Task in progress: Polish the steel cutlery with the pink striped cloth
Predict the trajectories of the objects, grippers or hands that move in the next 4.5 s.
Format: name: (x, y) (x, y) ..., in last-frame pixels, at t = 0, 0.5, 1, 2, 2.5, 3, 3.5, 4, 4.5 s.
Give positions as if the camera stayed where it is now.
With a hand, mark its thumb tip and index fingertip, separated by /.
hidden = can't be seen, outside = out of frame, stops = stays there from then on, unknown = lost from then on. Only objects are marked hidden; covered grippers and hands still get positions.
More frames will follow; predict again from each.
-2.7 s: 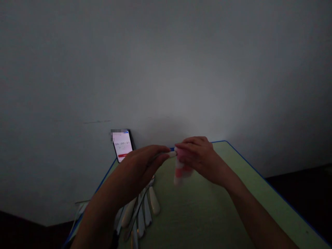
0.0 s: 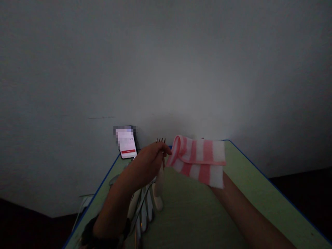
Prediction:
pink and white striped cloth: (198, 160) (197, 163) (187, 162) (196, 159) (201, 167) (192, 161) (181, 155) (181, 146) (173, 158)
white-handled steel fork: (160, 165) (162, 166) (153, 169) (146, 167) (158, 168) (150, 163) (141, 163) (134, 154) (133, 153)
left hand: (163, 152)/(170, 154) (176, 151)/(172, 155) (163, 144)/(163, 155) (161, 148)/(162, 149) (173, 164)/(178, 152) (162, 156)/(165, 154) (154, 151)/(153, 152) (150, 148)/(149, 146) (148, 148)/(146, 143)

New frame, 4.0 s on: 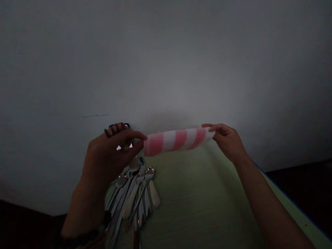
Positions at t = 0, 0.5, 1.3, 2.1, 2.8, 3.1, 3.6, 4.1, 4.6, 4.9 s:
pink and white striped cloth: (178, 140) (169, 153) (168, 156) (173, 151) (176, 154) (181, 157) (186, 172) (195, 161) (197, 153) (190, 156)
white-handled steel fork: (126, 149) (124, 148) (124, 150) (125, 147) (130, 150) (136, 151) (140, 155) (157, 158) (173, 163) (176, 155)
left hand: (144, 143)/(144, 140) (141, 142)/(139, 136) (137, 137)/(135, 139) (142, 141)/(142, 136) (149, 147)/(152, 142) (152, 147)/(154, 143) (159, 151)/(160, 147) (166, 153)/(169, 147) (175, 153)/(169, 130) (178, 149)/(177, 151)
right hand: (209, 135)/(210, 132) (202, 138)/(198, 133) (196, 148)/(192, 148) (204, 135)/(194, 134) (197, 157)/(202, 153) (202, 167)/(195, 163) (207, 189)/(188, 178) (200, 158)/(193, 156) (196, 145)/(196, 153) (192, 147)/(186, 159)

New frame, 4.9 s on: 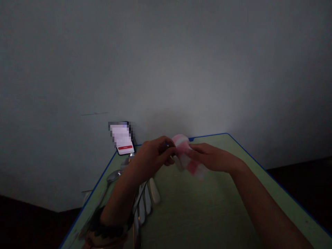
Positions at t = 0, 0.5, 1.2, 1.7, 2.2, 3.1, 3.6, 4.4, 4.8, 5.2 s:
pink and white striped cloth: (188, 156) (179, 157) (189, 156) (189, 134) (182, 139) (192, 138) (192, 139) (188, 138) (187, 148) (178, 160)
white-handled steel fork: (174, 155) (168, 143) (171, 137) (164, 133) (171, 139) (182, 149) (182, 145) (186, 137) (187, 138) hidden
left hand: (176, 150)/(175, 150) (176, 143)/(171, 143) (173, 138)/(172, 136) (167, 135)/(172, 136) (181, 155)/(181, 164) (186, 156)/(186, 159) (187, 150)/(185, 156) (183, 152)/(187, 152) (167, 143)/(168, 147) (169, 147)/(166, 153)
right hand: (189, 147)/(184, 159) (175, 155)/(176, 155) (187, 154)/(183, 151) (200, 132)/(188, 138) (189, 135)/(180, 142) (193, 132)/(188, 135) (194, 131)/(191, 143) (198, 127)/(187, 145) (184, 141)/(182, 149) (173, 155)/(170, 156)

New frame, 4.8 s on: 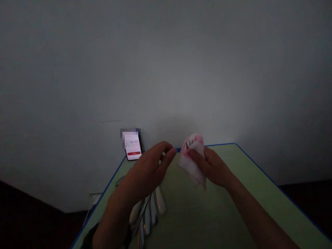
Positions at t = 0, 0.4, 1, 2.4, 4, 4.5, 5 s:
pink and white striped cloth: (193, 159) (185, 171) (179, 184) (192, 192) (187, 204) (179, 195) (179, 181)
white-handled steel fork: (193, 149) hidden hidden (202, 152) (236, 153) stops
white-handled steel fork: hidden hidden hidden hidden (137, 198) (142, 185) (148, 170)
left hand: (176, 155)/(176, 158) (177, 158)/(174, 163) (176, 154)/(174, 158) (184, 153)/(184, 150) (140, 179)/(133, 184) unknown
right hand: (191, 152)/(189, 160) (180, 166)/(177, 167) (177, 161)/(183, 175) (203, 156)/(201, 160) (177, 197)/(173, 181) (175, 189)/(177, 167) (186, 181)/(183, 178)

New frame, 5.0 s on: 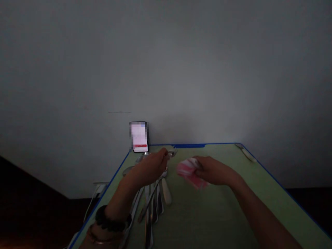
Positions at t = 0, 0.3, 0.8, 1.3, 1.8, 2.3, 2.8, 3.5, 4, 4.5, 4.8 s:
pink and white striped cloth: (192, 172) (200, 158) (204, 157) (222, 140) (198, 152) (206, 172) (207, 177) (209, 178) (209, 178) (212, 176) (213, 178)
white-handled steel fork: (162, 160) (178, 146) (173, 145) (174, 150) (185, 161) (184, 165) (185, 166) stops
left hand: (170, 158)/(169, 161) (186, 149)/(183, 159) (182, 155)/(180, 153) (178, 155)/(180, 158) (188, 163)/(185, 172) (189, 168)/(189, 171) (190, 168)/(185, 175) (192, 169)/(187, 176) (192, 169)/(188, 175) (189, 167)/(186, 173) (190, 168)/(183, 176)
right hand: (198, 173)/(195, 171) (197, 170)/(200, 157) (218, 145)/(217, 150) (236, 129)/(230, 131) (201, 162)/(198, 157) (200, 171)/(192, 165) (198, 172)/(203, 171) (198, 171)/(204, 172) (200, 172)/(205, 172) (203, 168)/(206, 170) (202, 168)/(207, 170)

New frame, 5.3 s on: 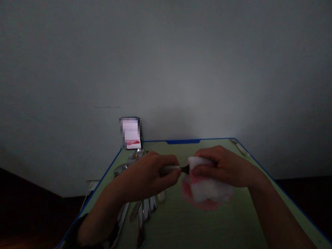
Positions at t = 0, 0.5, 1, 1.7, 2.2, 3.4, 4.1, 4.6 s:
pink and white striped cloth: (206, 185) (206, 174) (202, 149) (190, 144) (190, 150) (198, 177) (200, 172) (201, 161)
white-handled steel fork: (178, 169) (180, 163) (175, 158) (180, 153) (179, 159) (180, 178) (183, 171) (173, 168)
left hand: (179, 172)/(173, 180) (172, 156)/(173, 172) (168, 162)/(163, 172) (185, 158)/(185, 159) (183, 167)/(182, 172) (182, 186)/(176, 190) (184, 180)/(184, 179) (172, 178)/(163, 185)
right hand: (194, 173)/(198, 172) (201, 166)/(196, 162) (210, 141)/(202, 139) (200, 136)/(187, 138) (192, 146)/(189, 148) (192, 176)/(197, 174) (199, 168)/(198, 170) (198, 157)/(201, 160)

